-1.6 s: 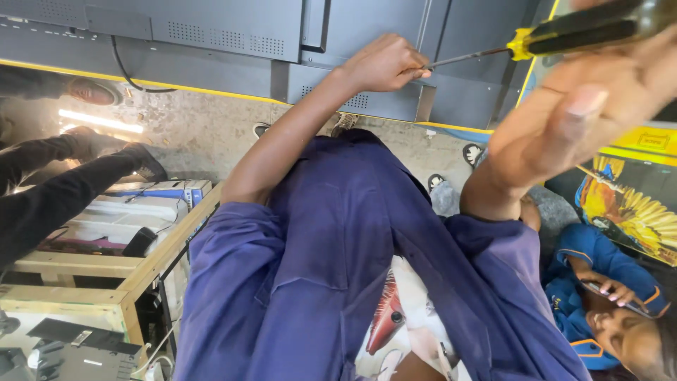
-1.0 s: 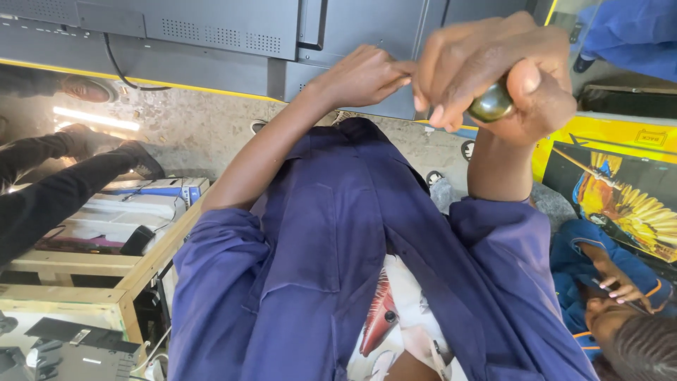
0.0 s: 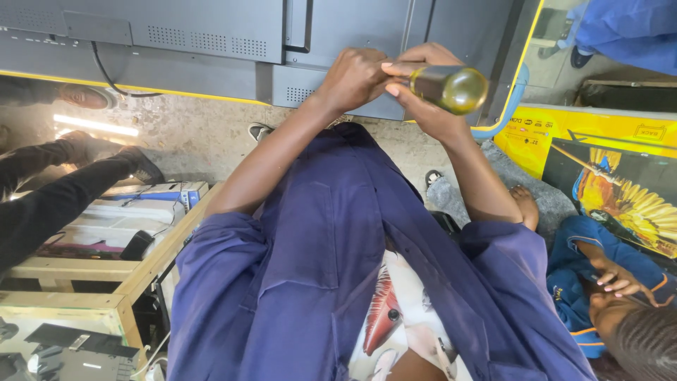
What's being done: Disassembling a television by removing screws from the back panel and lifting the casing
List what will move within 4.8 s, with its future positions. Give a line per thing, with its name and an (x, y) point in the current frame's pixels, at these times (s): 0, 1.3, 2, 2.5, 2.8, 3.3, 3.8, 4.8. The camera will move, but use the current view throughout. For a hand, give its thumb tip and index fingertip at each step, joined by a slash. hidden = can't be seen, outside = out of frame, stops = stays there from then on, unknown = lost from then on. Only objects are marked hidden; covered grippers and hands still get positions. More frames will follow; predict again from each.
long yellow and black screwdriver: (434, 84) (522, 69) (409, 19) (393, 30) (389, 41) (326, 17) (316, 31) outside
left hand: (405, 79)/(380, 76) (339, 65)/(350, 89) (257, 108)/(260, 106) (257, 109)/(259, 104) (260, 104)/(265, 98) (313, 52)/(309, 61) (318, 49)/(308, 62) (300, 36)/(302, 47)
right hand: (389, 81)/(385, 70) (421, 78)/(414, 70) (338, 47)/(345, 48) (329, 50)/(335, 53) (329, 56)/(331, 60) (272, 92)/outside (253, 111)/(227, 48) (244, 48)/(243, 16)

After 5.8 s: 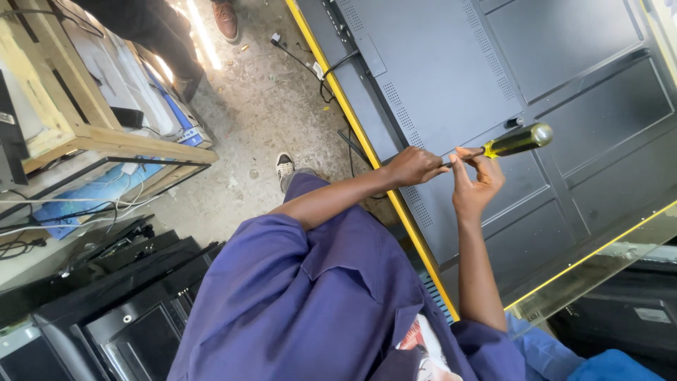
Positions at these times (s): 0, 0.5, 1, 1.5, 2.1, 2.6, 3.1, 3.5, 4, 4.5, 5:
long yellow and black screwdriver: (492, 149) (490, 160) (495, 158) (499, 159) (508, 167) (500, 164) (497, 165) (494, 172) (487, 178) (499, 168) (513, 190)
left hand: (447, 168)/(434, 170) (443, 173)/(439, 173) (447, 173)/(430, 174) (424, 150)/(430, 148) (327, 17)/outside (321, 16)/outside (316, 11)/outside (321, 10)/outside (314, 30)/(325, 27) (323, 45)/(326, 25) (317, 17)/outside
right hand: (450, 154)/(460, 147) (457, 161)/(450, 161) (454, 159)/(464, 153) (463, 161)/(458, 155) (467, 165)/(464, 159) (464, 157)/(463, 151) (459, 155)/(458, 152) (459, 155)/(460, 153) (449, 159)/(455, 153) (458, 149)/(458, 151) (473, 160)/(459, 191)

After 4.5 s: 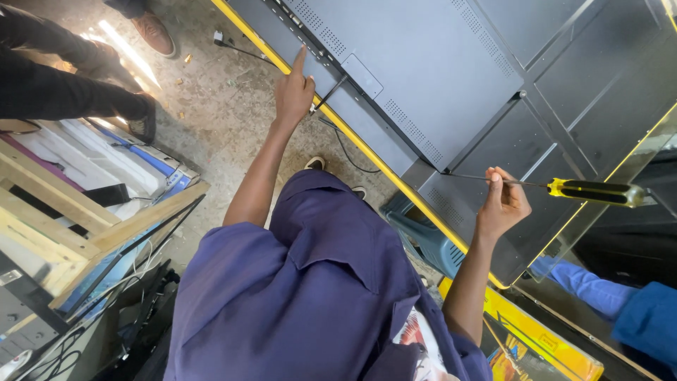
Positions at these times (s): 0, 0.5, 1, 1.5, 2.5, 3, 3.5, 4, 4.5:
long yellow and black screwdriver: (546, 186) (554, 191) (560, 194) (557, 199) (597, 261) (584, 356) outside (551, 338) (500, 314)
left hand: (310, 76)/(307, 52) (294, 46)/(286, 20) (240, 24)/outside (339, 90)/(351, 79) (424, 170)/(425, 185) (433, 206)/(426, 218) (461, 232)/(474, 231) (495, 276)/(492, 276) (488, 276)/(489, 277)
right hand: (497, 173)/(496, 171) (507, 168)/(497, 198) (506, 172)/(499, 204) (497, 172)/(493, 193) (544, 218)/(521, 217) (547, 302)/(524, 294) outside (550, 306)/(545, 323) (493, 287)/(498, 290)

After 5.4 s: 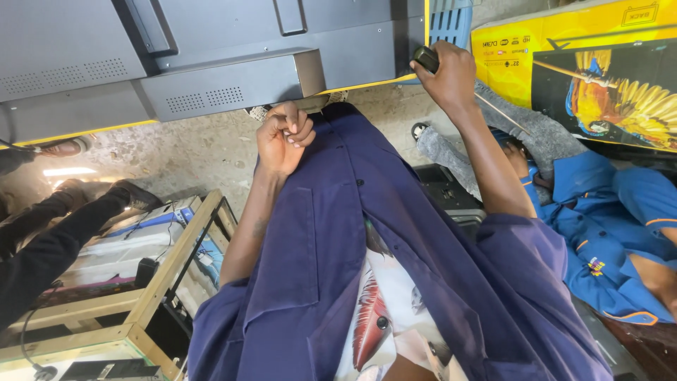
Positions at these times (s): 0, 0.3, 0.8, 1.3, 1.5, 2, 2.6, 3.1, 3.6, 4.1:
long yellow and black screwdriver: (460, 85) (457, 81) (461, 81) (463, 83) (449, 67) (444, 63) (474, 149) (404, 218) (392, 189) (386, 180)
left hand: (293, 128)/(290, 132) (293, 127)/(289, 130) (289, 127)/(286, 129) (288, 131)/(285, 133) (284, 134)/(281, 137) (272, 141)/(267, 142) (333, 142)/(338, 144) (362, 135)/(362, 143) (387, 96)/(389, 99) (390, 92)/(389, 100)
right hand: (414, 65)/(428, 61) (419, 67)/(428, 62) (413, 66)/(431, 64) (420, 63)/(433, 65) (423, 65)/(430, 61) (424, 63)/(430, 62) (468, 137)/(470, 118) (436, 266)/(438, 260) (397, 225)/(392, 219) (390, 218)/(384, 214)

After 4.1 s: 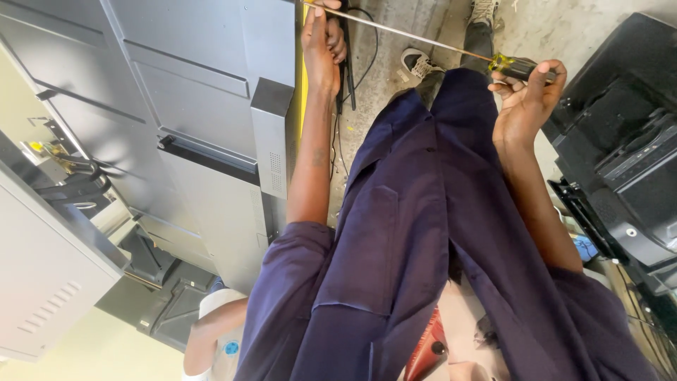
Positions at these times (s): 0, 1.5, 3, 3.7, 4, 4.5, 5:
long yellow and black screwdriver: (455, 50) (449, 32) (449, 31) (475, 49) (474, 87) (392, 182) (370, 214)
left hand: (319, 9)/(335, 7) (334, 4)/(356, 4) (316, 1)/outside (318, 10)/(331, 2) (352, 93)/(354, 94) (321, 165)/(338, 167) (308, 194)/(324, 194)
right hand: (545, 66)/(542, 66) (547, 63)/(549, 49) (426, 33)/(430, 29) (458, 38)/(449, 54) (465, 75)/(465, 88) (396, 186)/(395, 171) (419, 242)/(421, 215)

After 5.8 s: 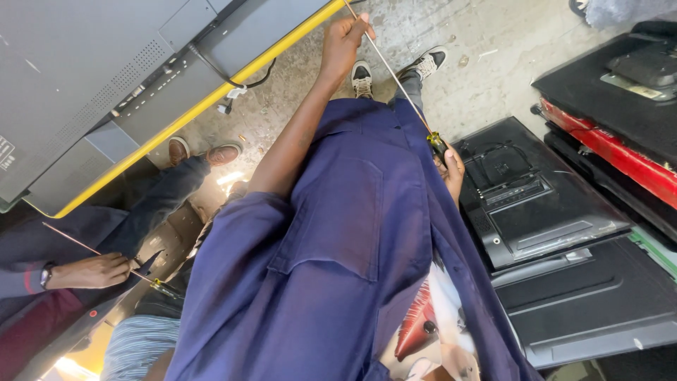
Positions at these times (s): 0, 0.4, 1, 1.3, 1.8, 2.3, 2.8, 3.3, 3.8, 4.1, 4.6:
long yellow and black screwdriver: (407, 97) (402, 100) (400, 95) (390, 99) (394, 88) (403, 80) (404, 79) (411, 75) (422, 79) (423, 75) (292, 100)
left hand: (364, 17)/(372, 42) (363, 13)/(371, 41) (357, 11)/(359, 34) (347, 10)/(366, 23) (342, 1)/outside (349, 1)/outside outside outside outside (358, 8)/(362, 24) (288, 165)/(298, 164)
right hand: (447, 151)/(433, 141) (449, 156)/(429, 164) (424, 162)/(431, 147) (415, 118)/(401, 130) (391, 101)/(405, 102) (394, 85)/(400, 84) (394, 77)/(393, 79) (404, 80)/(412, 82) (417, 88)/(423, 92) (420, 83)/(422, 81) (285, 102)/(282, 114)

